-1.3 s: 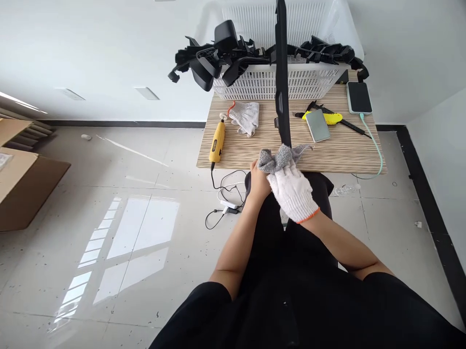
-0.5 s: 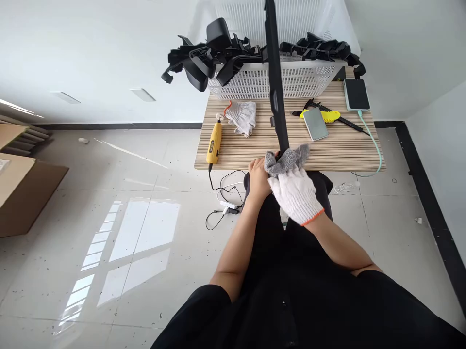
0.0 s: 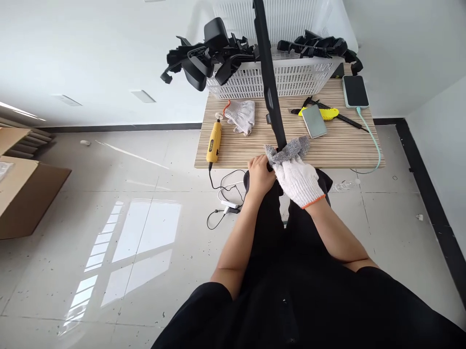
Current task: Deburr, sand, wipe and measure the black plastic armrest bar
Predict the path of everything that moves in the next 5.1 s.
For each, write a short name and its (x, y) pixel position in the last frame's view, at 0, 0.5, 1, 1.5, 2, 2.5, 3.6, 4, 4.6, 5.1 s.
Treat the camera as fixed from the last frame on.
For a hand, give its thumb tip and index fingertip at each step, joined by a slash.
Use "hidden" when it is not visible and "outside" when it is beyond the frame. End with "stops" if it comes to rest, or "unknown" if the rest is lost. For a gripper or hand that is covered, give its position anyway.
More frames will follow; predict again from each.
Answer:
long black plastic armrest bar: (269, 80) (272, 81) (267, 81) (271, 83) (270, 79) (270, 79) (271, 72) (277, 67) (280, 71) (271, 74)
gray wiping cloth: (288, 151) (286, 157) (287, 151) (291, 149) (290, 150) (290, 148) (290, 151) (282, 128) (281, 158) (285, 140)
left hand: (274, 165)/(277, 156) (274, 165)/(279, 155) (274, 165)/(278, 155) (272, 169)/(271, 170) (272, 170)/(270, 171) (274, 169)/(272, 167) (274, 168)/(276, 162) (274, 169)/(272, 170) stops
right hand: (279, 171)/(279, 168) (273, 172)/(279, 164) (274, 169)/(277, 159) (279, 157)/(285, 148) (279, 160)/(283, 153) (281, 160)/(283, 152) (278, 164)/(280, 157) (271, 146)/(273, 136) (266, 174)/(277, 160) (267, 154)/(277, 145)

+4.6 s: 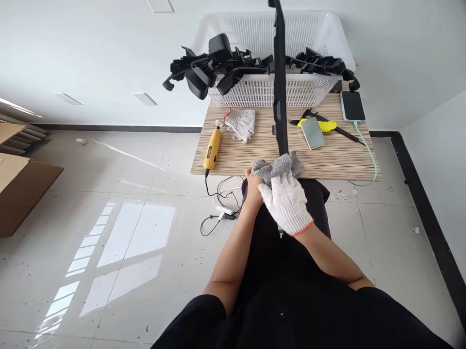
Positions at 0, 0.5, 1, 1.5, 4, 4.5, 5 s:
long black plastic armrest bar: (280, 85) (271, 87) (275, 85) (278, 85) (295, 92) (292, 94) (290, 96)
gray wiping cloth: (278, 168) (283, 151) (276, 145) (276, 105) hidden hidden (292, 116)
right hand: (263, 184)/(274, 170) (264, 164)/(275, 155) (256, 168)/(269, 147) (256, 126)/(266, 108) unknown

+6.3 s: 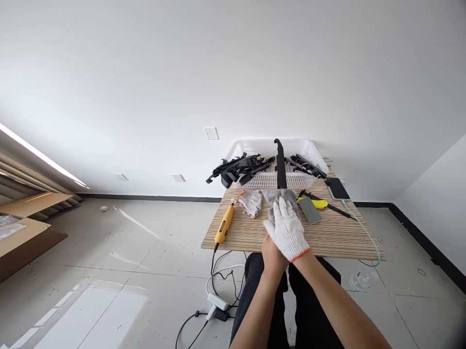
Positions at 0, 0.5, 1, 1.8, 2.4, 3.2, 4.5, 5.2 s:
long black plastic armrest bar: (282, 184) (286, 186) (290, 189) (290, 182) (289, 180) (285, 175) (282, 180) (273, 172)
gray wiping cloth: (282, 199) (289, 203) (294, 206) (289, 201) (288, 198) (285, 188) (284, 201) (270, 186)
right hand: (268, 220)/(277, 202) (264, 214)/(278, 199) (267, 217)/(283, 201) (271, 209)/(281, 200) (272, 205)/(280, 205) (267, 209)/(274, 197) (265, 221)/(275, 201) (270, 196)/(275, 180)

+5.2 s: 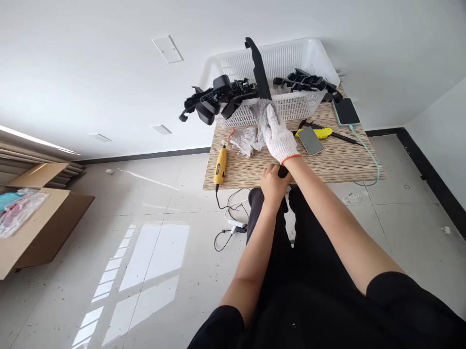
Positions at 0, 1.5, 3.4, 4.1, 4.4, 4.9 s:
long black plastic armrest bar: (265, 95) (272, 101) (278, 125) (277, 95) (275, 107) (261, 103)
gray wiping cloth: (262, 116) (267, 122) (260, 57) (262, 123) (274, 153) (260, 135)
right hand: (263, 128)/(269, 108) (265, 134)/(269, 119) (251, 56)/(259, 56) (272, 125)/(275, 103) (278, 162)/(280, 145) (271, 121)/(273, 130)

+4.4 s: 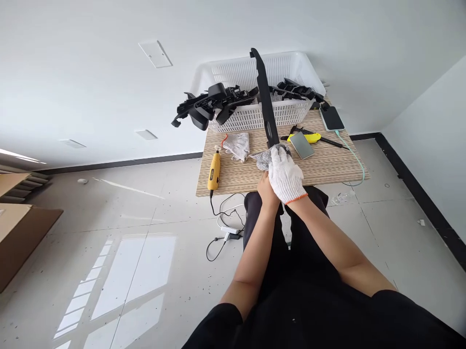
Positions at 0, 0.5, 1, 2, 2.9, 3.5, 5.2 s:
long black plastic armrest bar: (268, 112) (254, 109) (256, 108) (270, 104) (274, 108) stops
gray wiping cloth: (269, 157) (254, 140) (262, 138) hidden (272, 158) (268, 151) (270, 152)
left hand: (276, 177)/(279, 176) (284, 173)/(277, 169) (284, 175)/(278, 170) (286, 176)/(281, 169) (277, 183)/(279, 184) (278, 181)/(279, 185) (279, 183)/(279, 188)
right hand: (273, 165)/(274, 149) (265, 126)/(266, 135) (262, 133)/(261, 127) unknown

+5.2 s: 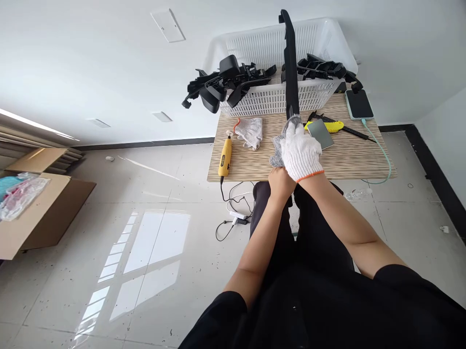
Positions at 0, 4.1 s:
long black plastic armrest bar: (292, 89) (299, 98)
gray wiping cloth: (284, 140) (307, 153)
left hand: (290, 174)/(290, 179) (296, 171)/(298, 168)
right hand: (280, 140)/(290, 124) (293, 163)/(300, 158)

